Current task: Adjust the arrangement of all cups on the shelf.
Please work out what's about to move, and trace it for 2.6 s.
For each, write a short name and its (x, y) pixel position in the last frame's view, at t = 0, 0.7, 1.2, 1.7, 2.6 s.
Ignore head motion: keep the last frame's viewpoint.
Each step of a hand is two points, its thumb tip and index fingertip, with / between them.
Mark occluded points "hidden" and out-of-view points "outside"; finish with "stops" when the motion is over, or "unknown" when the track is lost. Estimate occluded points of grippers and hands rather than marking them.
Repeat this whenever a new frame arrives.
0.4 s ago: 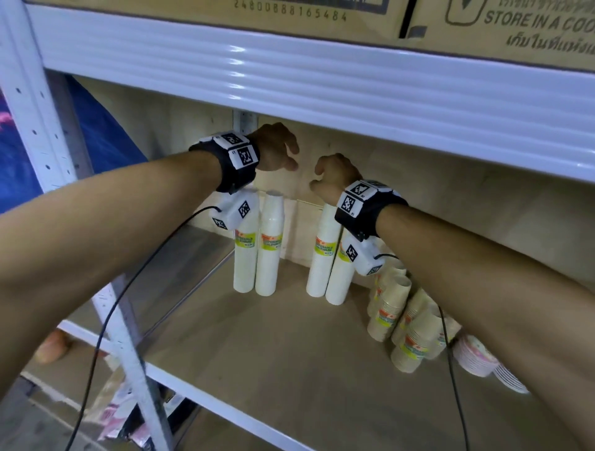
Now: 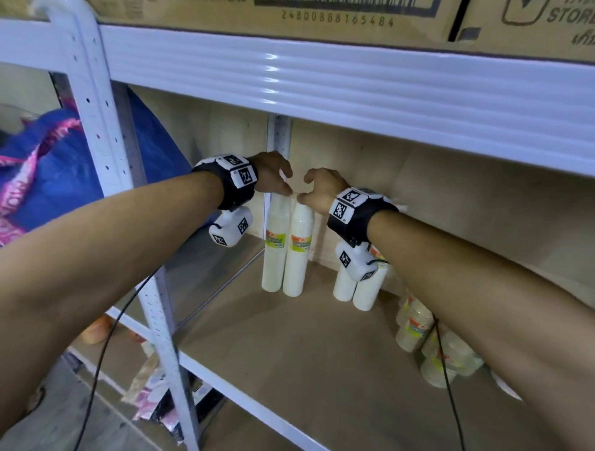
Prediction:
tall sleeve of white cups: (275, 243) (276, 246) (297, 254) (340, 264) (351, 268)
tall sleeve of white cups: (299, 245) (299, 249) (322, 261) (366, 275) (377, 277)
left hand: (293, 189)/(290, 174) (287, 207)/(290, 192) (313, 208)/(316, 192) (359, 219)/(363, 202) (370, 226)/(374, 209)
right hand: (300, 195)/(308, 178) (303, 211)/(301, 197) (325, 219)/(327, 201) (371, 230)/(377, 209) (382, 235)/(386, 216)

